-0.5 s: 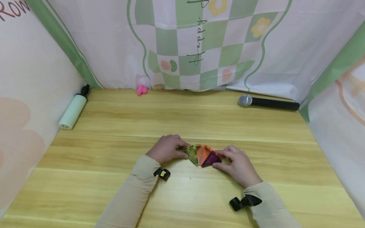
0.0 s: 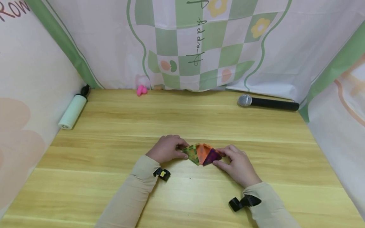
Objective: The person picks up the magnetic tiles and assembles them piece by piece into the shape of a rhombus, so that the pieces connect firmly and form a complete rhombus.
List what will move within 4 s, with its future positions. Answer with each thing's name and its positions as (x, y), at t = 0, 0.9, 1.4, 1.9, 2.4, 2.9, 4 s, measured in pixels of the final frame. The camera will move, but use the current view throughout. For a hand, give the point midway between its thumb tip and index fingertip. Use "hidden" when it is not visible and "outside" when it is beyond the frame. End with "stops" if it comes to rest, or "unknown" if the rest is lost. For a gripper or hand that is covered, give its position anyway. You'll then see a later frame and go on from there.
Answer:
green and orange magnetic tile pyramid: (193, 153) (183, 143) (184, 143) (184, 143) (184, 143) (184, 143) hidden
purple and orange magnetic tile pyramid: (210, 155) (199, 143) (199, 144) (199, 143) (199, 143) (199, 143) hidden
left hand: (197, 152) (186, 143) (187, 142) stops
right hand: (222, 156) (213, 144) (215, 144) stops

